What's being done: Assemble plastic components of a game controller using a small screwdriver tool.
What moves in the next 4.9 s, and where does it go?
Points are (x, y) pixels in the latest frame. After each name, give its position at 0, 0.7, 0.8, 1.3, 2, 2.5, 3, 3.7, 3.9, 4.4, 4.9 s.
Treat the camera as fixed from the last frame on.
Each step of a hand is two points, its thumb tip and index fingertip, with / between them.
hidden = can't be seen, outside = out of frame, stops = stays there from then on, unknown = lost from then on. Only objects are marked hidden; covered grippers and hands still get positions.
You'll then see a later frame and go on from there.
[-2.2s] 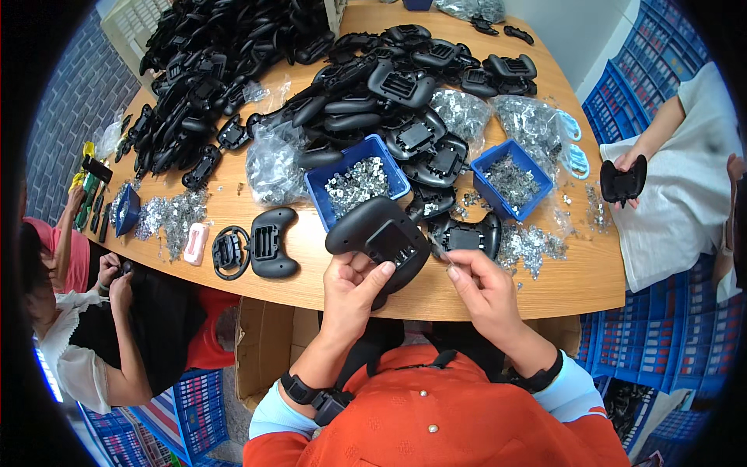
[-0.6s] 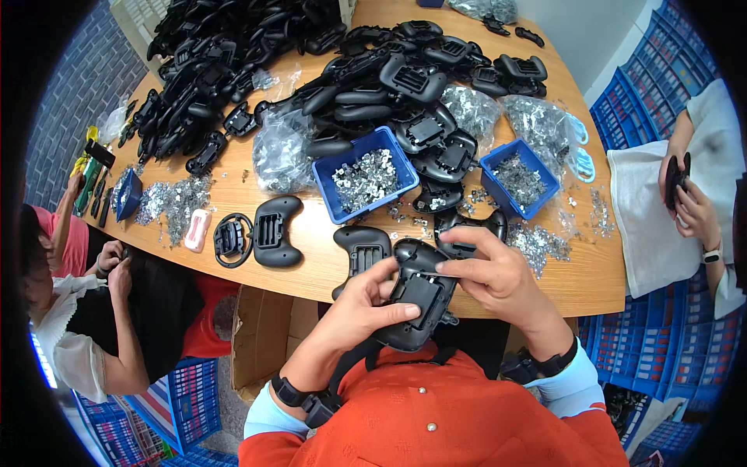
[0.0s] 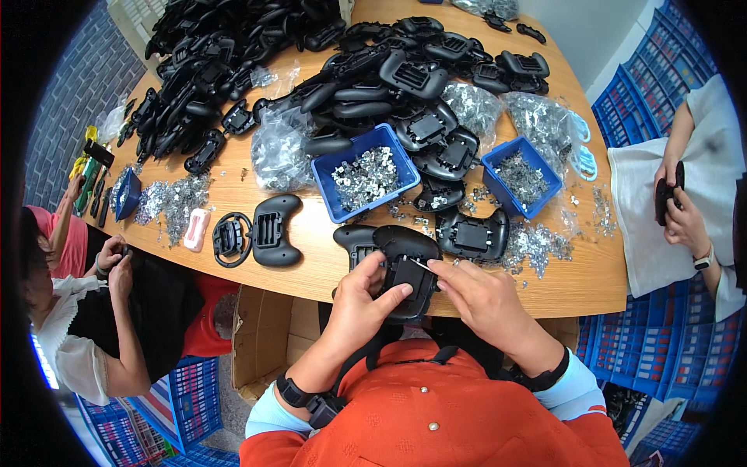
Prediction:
black game controller shell: (406, 273) (408, 290) (408, 291) (407, 295) (397, 282) (410, 271) (393, 270) (413, 258) (408, 266) (396, 265) (397, 263)
small screwdriver: (423, 266) (422, 281) (421, 281) (421, 284) (423, 276) (428, 277) (429, 269) (430, 255) (400, 277) (406, 270) (408, 262)
left hand: (408, 286)/(395, 252) (407, 281)/(407, 261) (407, 281)/(407, 264) (410, 284)/(411, 269) (405, 278)/(398, 259) (410, 282)/(393, 267) (400, 260)/(384, 239) (408, 278)/(403, 223) (392, 279)/(423, 242) (407, 276)/(413, 235) (411, 273)/(412, 243)
right hand: (445, 285)/(435, 264) (445, 293)/(432, 276) (446, 297)/(433, 278) (448, 304)/(433, 282) (450, 291)/(442, 277) (457, 296)/(448, 279) (466, 277)/(463, 260) (430, 279)/(426, 249) (425, 290)/(411, 265) (432, 293)/(419, 267) (430, 294)/(420, 262)

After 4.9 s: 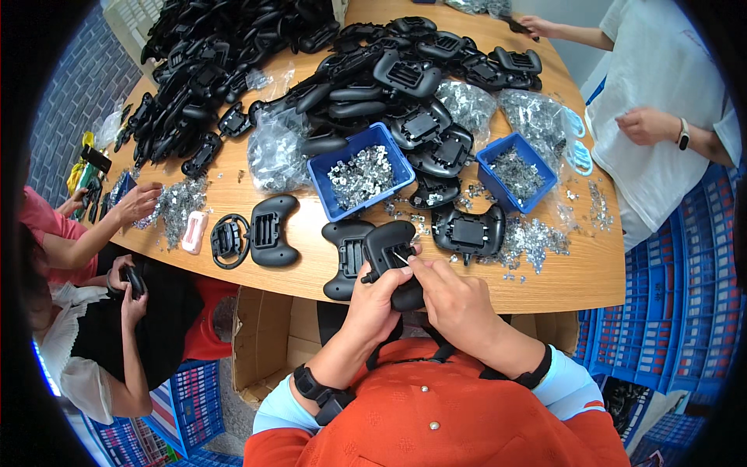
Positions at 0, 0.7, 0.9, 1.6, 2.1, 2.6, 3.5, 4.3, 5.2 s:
black game controller shell: (393, 260) (400, 266) (397, 263) (400, 259) (400, 260) (405, 265) (403, 260) (406, 256) (305, 237)
small screwdriver: (404, 259) (411, 265) (407, 261) (412, 253) (412, 259) (423, 232) (410, 248) (460, 199) (424, 257)
left hand: (407, 270)/(407, 240) (413, 274)/(416, 252) (412, 270)/(411, 252) (403, 262)/(410, 243) (411, 274)/(414, 244) (416, 268)/(415, 251) (412, 267)/(411, 248) (412, 272)/(417, 237) (229, 222)/(201, 206)
right hand: (427, 291)/(416, 259) (434, 291)/(423, 264) (431, 286)/(418, 259) (437, 280)/(422, 252) (437, 285)/(426, 261) (439, 261)/(430, 232) (436, 275)/(425, 248) (465, 219)/(460, 208) (437, 273)/(435, 267)

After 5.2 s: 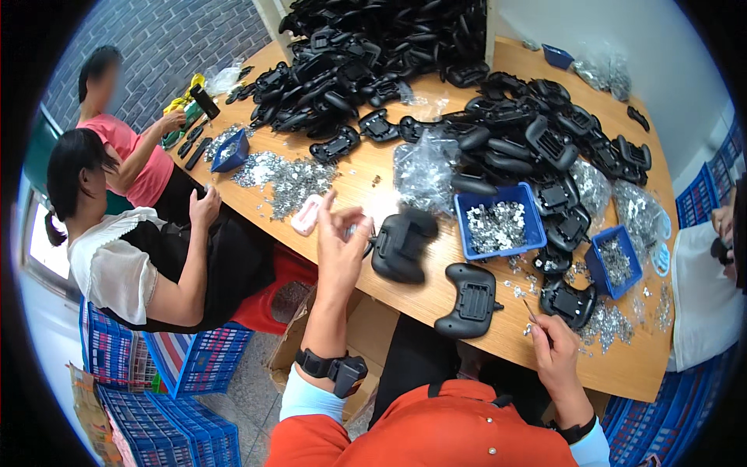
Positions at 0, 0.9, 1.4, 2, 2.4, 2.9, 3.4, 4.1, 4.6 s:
small screwdriver: (530, 312) (510, 327) (553, 334) (603, 378) (573, 364) (527, 342) hidden hidden hidden
left hand: (366, 219)/(337, 192) (350, 240)/(335, 216) (393, 235)/(381, 212) (449, 282)/(449, 237) (486, 409)/(502, 372) (185, 302)/(210, 272) (232, 262)/(231, 263) (253, 269)/(250, 269) (262, 275)/(260, 275)
right hand: (536, 329)/(536, 323) (515, 342)/(517, 332) (547, 352)/(551, 350) (598, 387)/(595, 380) (579, 393)/(574, 390) (530, 354)/(528, 344) (518, 314)/(525, 290) (522, 319)/(531, 297) (518, 317)/(530, 291)

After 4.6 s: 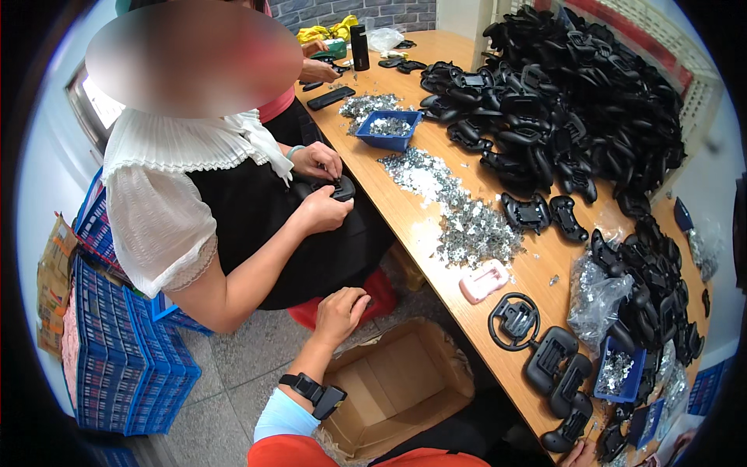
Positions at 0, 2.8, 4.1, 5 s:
black game controller shell: (666, 313) (666, 313) (659, 327) (646, 306)
right hand: (579, 441)/(595, 424) (659, 378)/(663, 370) (661, 353)/(676, 339) (648, 331)/(650, 326)

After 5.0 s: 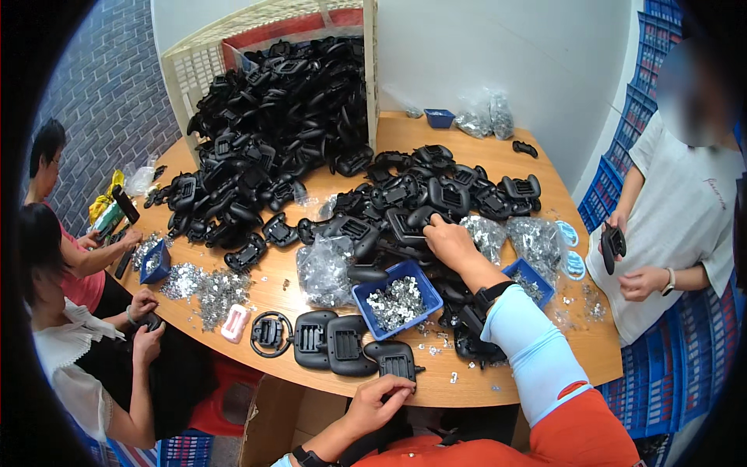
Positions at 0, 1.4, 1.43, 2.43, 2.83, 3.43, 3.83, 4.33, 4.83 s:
small screwdriver: hidden (443, 386) (445, 387) (433, 397) (429, 401) (421, 427) (410, 431) (427, 409) hidden
black game controller shell: (413, 224) (412, 399) (415, 400) (435, 400) (423, 406) (423, 417) (422, 411) (428, 403) (426, 386)
left hand: (406, 391)/(413, 387) (403, 407)/(412, 392) (404, 411)/(412, 397) (411, 405)/(402, 371) (412, 410)/(408, 388) (416, 417)/(414, 397) (417, 417)/(414, 392) (417, 411)/(413, 386) (410, 394)/(387, 362)
right hand: (432, 239)/(430, 234) (448, 403)/(440, 383) (452, 401)/(444, 382) (450, 414)/(453, 409) (441, 414)/(443, 396) (431, 420)/(427, 411) (427, 420)/(420, 407) (424, 411)/(427, 405) (448, 390)/(442, 380)

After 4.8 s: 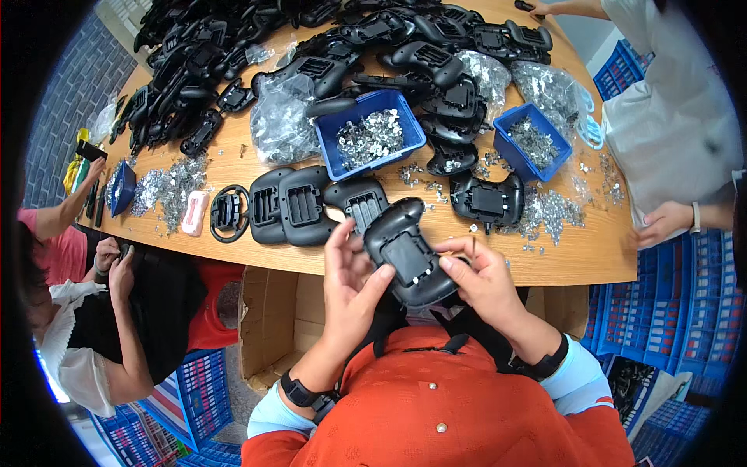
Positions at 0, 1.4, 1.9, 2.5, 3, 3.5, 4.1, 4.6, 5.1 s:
small screwdriver: hidden (444, 288) (453, 259) (431, 283) (425, 279) (425, 284) (420, 283) (462, 269) (410, 234)
black game controller shell: (409, 255) (406, 242) (412, 245) (407, 258) (408, 256) (409, 255) (410, 255) (410, 250) (395, 217)
left hand: (392, 267)/(360, 224) (412, 282)/(405, 261) (402, 283)/(420, 269) (401, 304)/(403, 295) (399, 299)/(401, 291) (403, 300)/(403, 291) (404, 299)/(404, 290) (402, 291)/(401, 288) (367, 220)/(363, 217)
right hand: (443, 262)/(434, 248) (433, 269)/(433, 253) (453, 262)/(453, 248) (451, 287)/(461, 285) (441, 285)/(451, 283) (442, 291)/(458, 285) (435, 288)/(451, 284) (447, 274)/(461, 272) (422, 248)/(422, 230)

